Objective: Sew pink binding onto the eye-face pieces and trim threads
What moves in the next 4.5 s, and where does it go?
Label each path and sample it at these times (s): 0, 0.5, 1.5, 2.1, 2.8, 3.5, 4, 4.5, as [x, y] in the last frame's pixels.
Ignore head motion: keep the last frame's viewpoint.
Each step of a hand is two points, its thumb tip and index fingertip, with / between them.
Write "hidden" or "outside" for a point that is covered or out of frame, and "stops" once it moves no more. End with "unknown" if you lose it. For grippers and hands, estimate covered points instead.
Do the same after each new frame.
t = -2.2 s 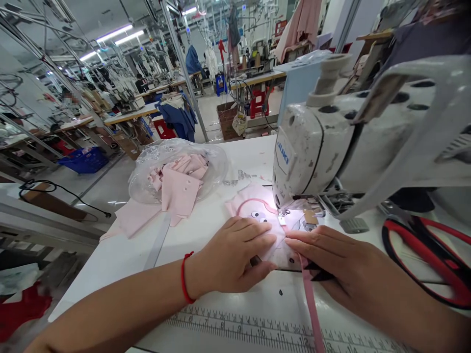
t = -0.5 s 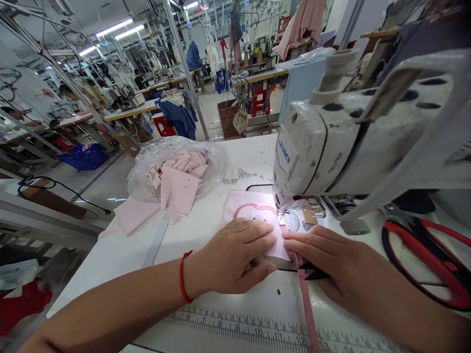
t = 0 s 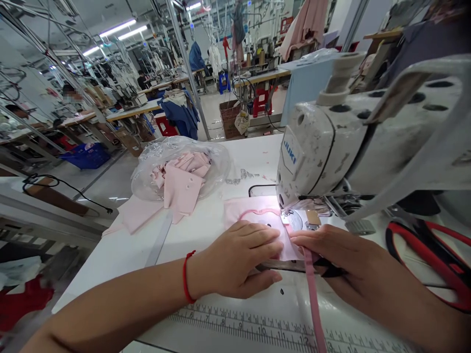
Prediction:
small black thread snips: [328, 269] [319, 269] [322, 273] [329, 271] [321, 273] [318, 270] [317, 267] [320, 272]
left hand: [285, 281]/[285, 253] [282, 273]/[285, 248] [284, 280]/[284, 250] [285, 284]/[284, 253] [283, 275]/[286, 244] [281, 272]/[282, 245] [281, 269]/[280, 241] [283, 278]/[283, 246]
right hand: [325, 258]/[289, 241] [314, 257]/[287, 250] [322, 260]/[289, 249] [331, 260]/[292, 242] [326, 259]/[289, 246] [321, 257]/[289, 251] [323, 255]/[292, 248] [327, 262]/[291, 251]

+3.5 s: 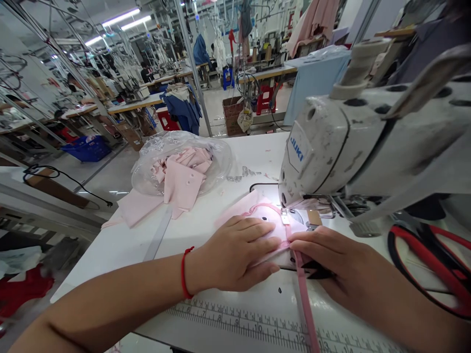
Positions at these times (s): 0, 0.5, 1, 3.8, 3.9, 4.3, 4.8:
pink binding strip: [303, 292] [301, 296] [303, 290] [313, 294] stops
left hand: [280, 271]/[282, 245] [280, 269]/[280, 240] [282, 277]/[282, 245] [283, 277]/[290, 245] [283, 276]/[289, 244] [284, 276]/[288, 242] [282, 273]/[290, 234]
right hand: [320, 258]/[288, 250] [322, 256]/[291, 248] [327, 263]/[290, 251] [322, 259]/[288, 245] [317, 260]/[286, 244] [318, 261]/[286, 247] [311, 253]/[284, 241]

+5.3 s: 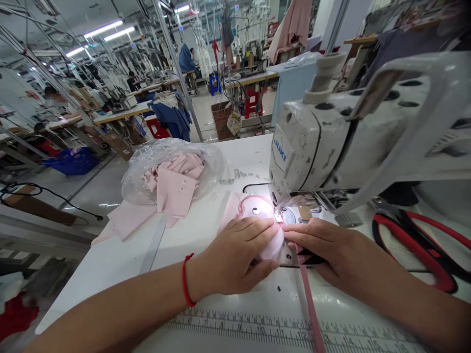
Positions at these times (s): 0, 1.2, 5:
pink eye-face fabric piece: [252, 224] [252, 223] [258, 318]
left hand: [277, 266]/[285, 230] [275, 263]/[283, 230] [306, 328]/[289, 277]

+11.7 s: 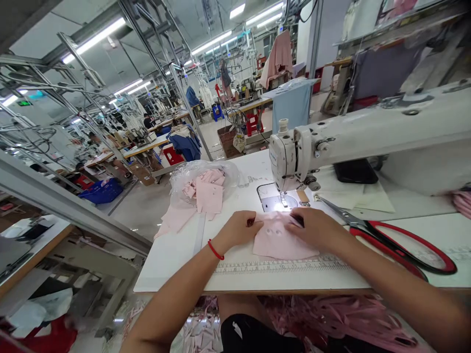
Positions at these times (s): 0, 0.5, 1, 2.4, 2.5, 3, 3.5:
pink eye-face fabric piece: [283, 236] [285, 233] stops
small black thread snips: [296, 220] [321, 228] [332, 234] [338, 230] [337, 233] [339, 235] [297, 268]
left hand: [261, 223]/[247, 227] [264, 227]/[253, 230] [261, 216]/[251, 225] [258, 218]/[254, 225] [257, 220]/[254, 227] [250, 208]/[251, 220] [252, 215]/[257, 215]
right hand: [286, 225]/[295, 224] [309, 224]/[310, 216] [310, 230]/[318, 220] [320, 227]/[328, 235] [319, 230]/[329, 238] [319, 232]/[322, 232] [286, 261]/[277, 253]

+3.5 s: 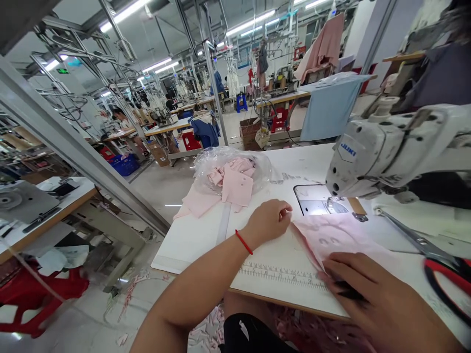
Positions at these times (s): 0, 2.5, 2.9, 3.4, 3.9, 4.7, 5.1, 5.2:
pink eye-face fabric piece: [339, 243] [320, 216] [323, 218] [320, 215] [314, 215] [316, 216] [317, 212] [316, 211]
small black thread snips: [348, 289] [431, 259] [372, 244] [376, 250] [377, 251] [379, 250] [378, 248] [377, 247]
left hand: [290, 215]/[295, 216] [327, 231]/[342, 225] [326, 227]/[335, 215] [324, 224]/[331, 208] [292, 198]/[286, 199] [294, 198]/[290, 198] [327, 222]/[342, 212] [329, 224]/[341, 214]
right hand: [334, 277]/[317, 265] [424, 252]/[372, 231] [381, 236]/[341, 220] [384, 242]/[346, 232] [381, 241]/[345, 234] [381, 240]/[345, 233] [379, 238]/[344, 230] [377, 238]/[343, 229]

